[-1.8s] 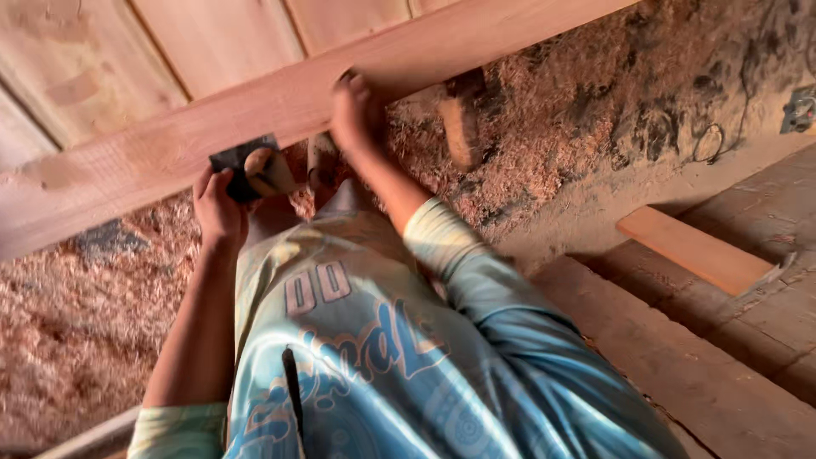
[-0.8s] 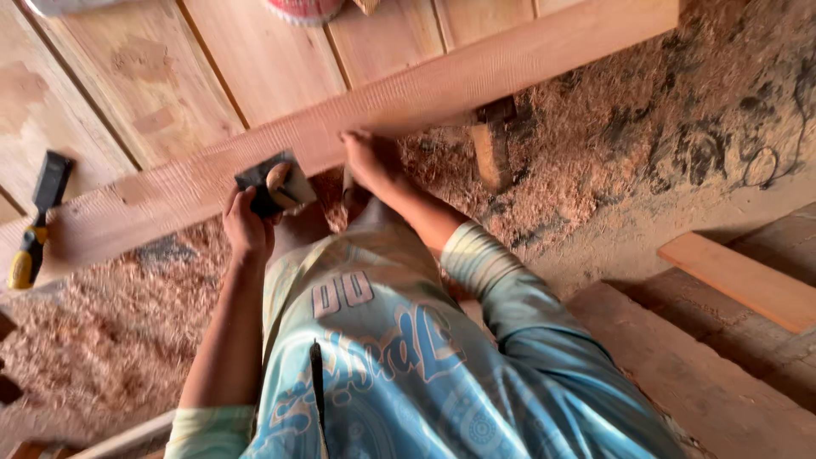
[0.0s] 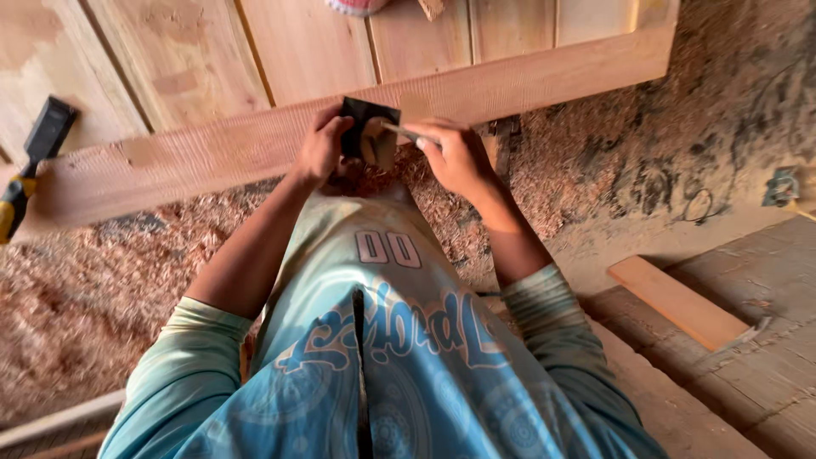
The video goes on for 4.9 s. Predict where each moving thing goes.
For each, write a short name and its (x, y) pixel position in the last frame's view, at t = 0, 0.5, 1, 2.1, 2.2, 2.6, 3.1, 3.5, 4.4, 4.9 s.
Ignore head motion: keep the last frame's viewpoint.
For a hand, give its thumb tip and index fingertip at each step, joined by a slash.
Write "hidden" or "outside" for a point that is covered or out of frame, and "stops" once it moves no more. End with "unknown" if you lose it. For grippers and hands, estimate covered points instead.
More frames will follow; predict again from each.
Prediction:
square metal plate with putty: (370, 131) (409, 101) (417, 107) (453, 70) (470, 52) (486, 43) (488, 70) (419, 60) outside outside
thin metal putty scraper: (405, 133) (412, 116) (497, 8) (524, 30) (545, 48) (547, 58) (579, 61) (507, 79) (496, 39) (501, 112)
red and white tin can with a stick on its lid: (357, 5) (357, 5) (357, 5) (357, 5) (357, 5) (357, 5) (357, 5) (357, 5) outside outside
left hand: (345, 118)/(357, 111) (387, 86)/(404, 92) (394, 101)/(399, 96) (433, 81)/(441, 74) (449, 65)/(457, 56) (465, 59)/(474, 45) (455, 80)/(467, 72) (382, 77)/(396, 68) outside outside
right hand: (424, 139)/(413, 122) (428, 130)/(417, 118) (510, 12)/(496, 5) (538, 40)/(527, 19) (550, 59)/(544, 34) (563, 69)/(554, 52) (594, 51)/(585, 38) (510, 66)/(509, 58) (509, 45)/(503, 40) (507, 107)/(507, 97)

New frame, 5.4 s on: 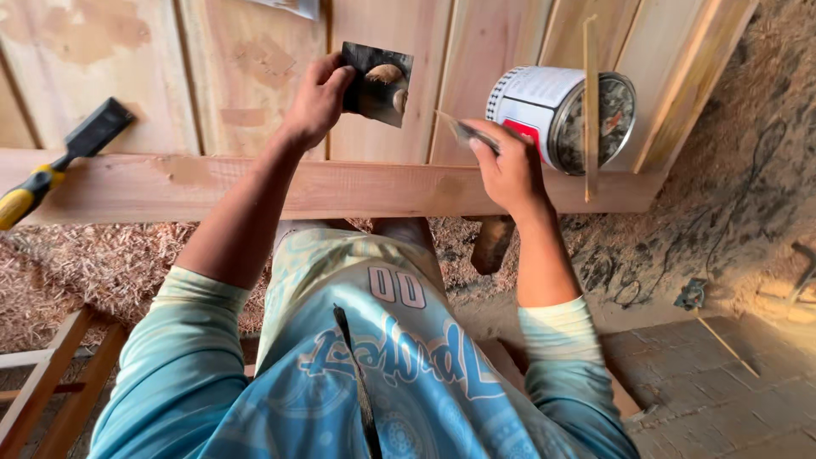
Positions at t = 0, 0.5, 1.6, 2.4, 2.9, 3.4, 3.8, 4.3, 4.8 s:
square metal plate with putty: (375, 84) (316, 51) (337, 100) (306, 105) (298, 103) (302, 121) (291, 113) (320, 135) (309, 144)
thin metal putty scraper: (464, 131) (397, 93) outside outside outside outside (450, 54) (445, 44) (368, 67)
left hand: (353, 71)/(368, 69) (294, 52)/(310, 46) (312, 97)/(325, 87) (279, 102)/(292, 93) (274, 101)/(288, 93) (273, 116)/(287, 108) (265, 110)/(278, 99) (294, 136)/(306, 124) (285, 147)/(296, 136)
right hand: (475, 148)/(469, 129) (423, 86)/(395, 83) outside outside outside outside (455, 58)/(455, 43) (448, 63)/(444, 43) (379, 77)/(370, 58)

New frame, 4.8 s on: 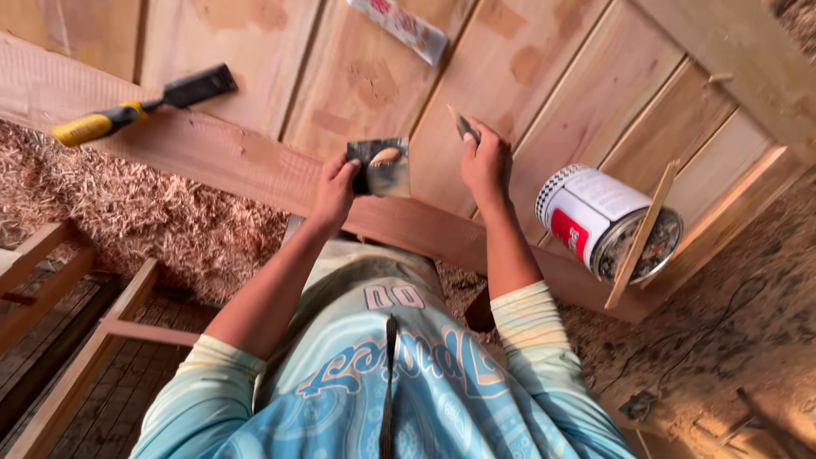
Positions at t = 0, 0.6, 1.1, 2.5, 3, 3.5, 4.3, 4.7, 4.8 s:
square metal plate with putty: (379, 167) (295, 138) (253, 130) (210, 53) (233, 94) (281, 214) (303, 309) (317, 332) (330, 348)
thin metal putty scraper: (463, 125) (359, 42) (275, 15) (229, 116) (214, 169) (301, 321) (369, 340) (361, 377) (373, 395)
left hand: (356, 162)/(370, 155) (270, 135)/(284, 126) (228, 127)/(242, 116) (175, 56)/(190, 41) (199, 85)/(218, 74) (245, 204)/(264, 198) (268, 289)/(289, 287) (290, 307)/(313, 305) (308, 327)/(331, 325)
right hand: (469, 137)/(468, 118) (366, 54)/(361, 30) (281, 22)/outside (236, 114)/(223, 82) (210, 172)/(202, 133) (294, 320)/(300, 300) (364, 346)/(376, 334) (356, 384)/(369, 374) (369, 403)/(379, 395)

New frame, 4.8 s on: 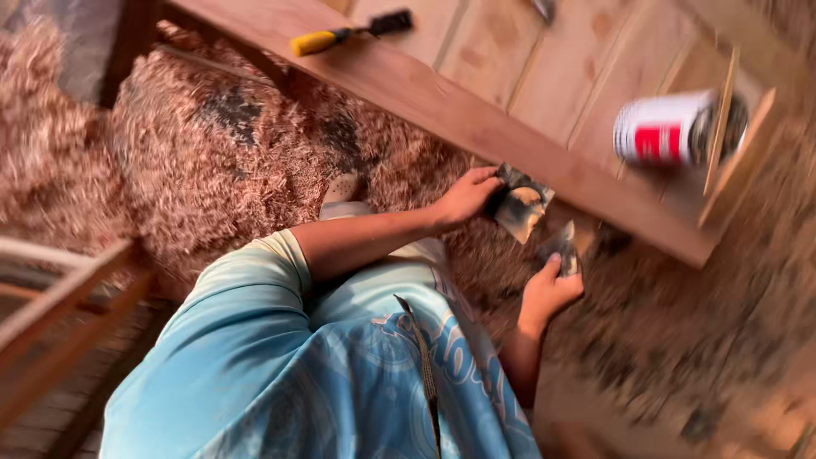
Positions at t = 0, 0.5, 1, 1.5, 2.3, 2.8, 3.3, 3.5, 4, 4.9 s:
square metal plate with putty: (520, 203) (543, 294) (536, 255) (334, 84) (184, 135) (210, 106) (450, 63) (488, 100) (540, 224) (604, 345)
thin metal putty scraper: (558, 250) (571, 358) (578, 290) (365, 98) (234, 9) (223, 44) (445, 70) (504, 145) (558, 272) (644, 420)
left hand: (503, 181)/(517, 183) (540, 274)/(545, 276) (525, 244)/(532, 241) (306, 81)/(319, 77) (166, 145)/(168, 131) (193, 114)/(201, 104) (423, 57)/(437, 51) (466, 84)/(480, 81) (522, 209)/(534, 205) (609, 330)/(609, 329)
right hand: (558, 256)/(563, 251) (570, 360)/(573, 359) (595, 304)/(580, 290) (391, 97)/(357, 96) outside/(216, 3) (247, 48)/(213, 31) (449, 102)/(436, 72) (506, 153)/(503, 127) (557, 279)/(566, 265) (645, 420)/(659, 414)

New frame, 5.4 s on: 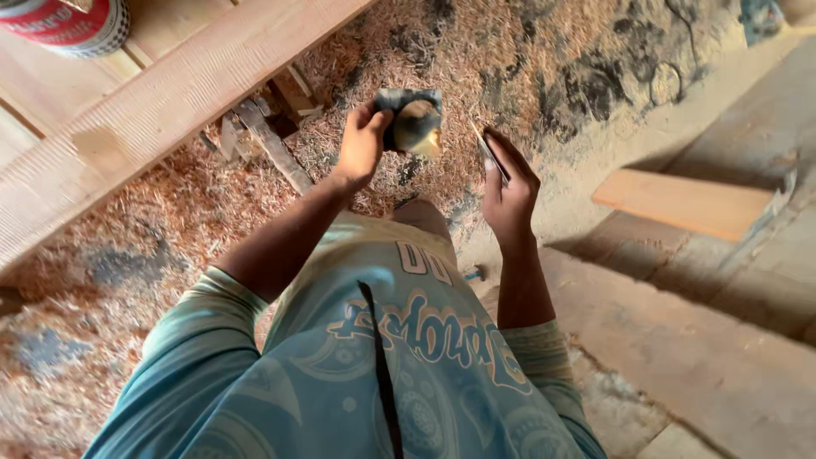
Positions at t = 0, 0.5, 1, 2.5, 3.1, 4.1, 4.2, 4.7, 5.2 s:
square metal plate with putty: (409, 121) (409, 5) outside outside outside outside outside outside outside
thin metal putty scraper: (490, 152) outside outside outside outside outside outside outside outside
left hand: (386, 112)/(398, 104) (391, 6)/(399, 1) outside outside outside outside outside outside outside
right hand: (493, 159)/(490, 136) outside outside outside outside outside outside outside outside

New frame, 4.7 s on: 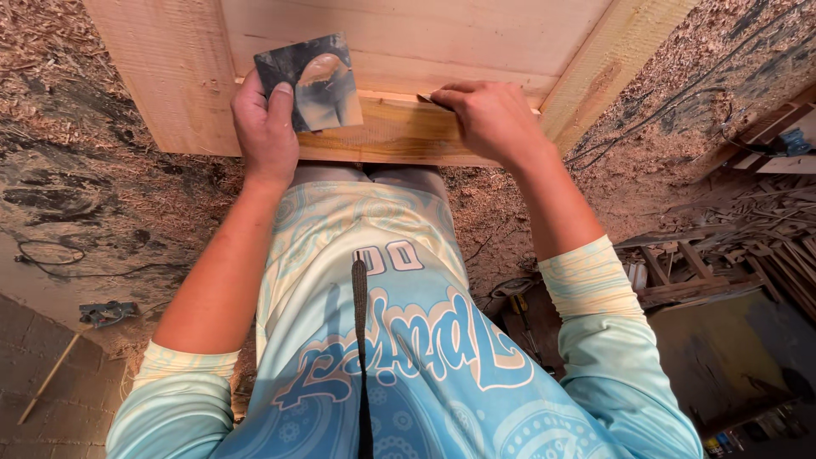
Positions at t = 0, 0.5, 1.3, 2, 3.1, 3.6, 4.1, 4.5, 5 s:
square metal plate with putty: (310, 84) (330, 88) (356, 94) (359, 97) (478, 62) (419, 71) (413, 60) (402, 86) (399, 86)
thin metal putty scraper: (435, 102) (453, 88) (444, 98) (469, 85) (531, 146) (522, 118) (568, 56) (522, 116) (537, 112)
left hand: (284, 84)/(294, 73) (305, 90)/(316, 79) (333, 96)/(344, 87) (338, 97)/(348, 84) (467, 56)/(480, 54) (400, 66)/(412, 65) (392, 63)/(400, 67) (380, 82)/(392, 79) (378, 84)/(389, 82)
right hand: (461, 109)/(434, 92) (478, 101)/(459, 81) (471, 112)/(449, 88) (482, 91)/(459, 75) (529, 162)/(522, 141) (520, 136)/(518, 106) (572, 84)/(563, 58) (524, 133)/(514, 104) (545, 112)/(529, 99)

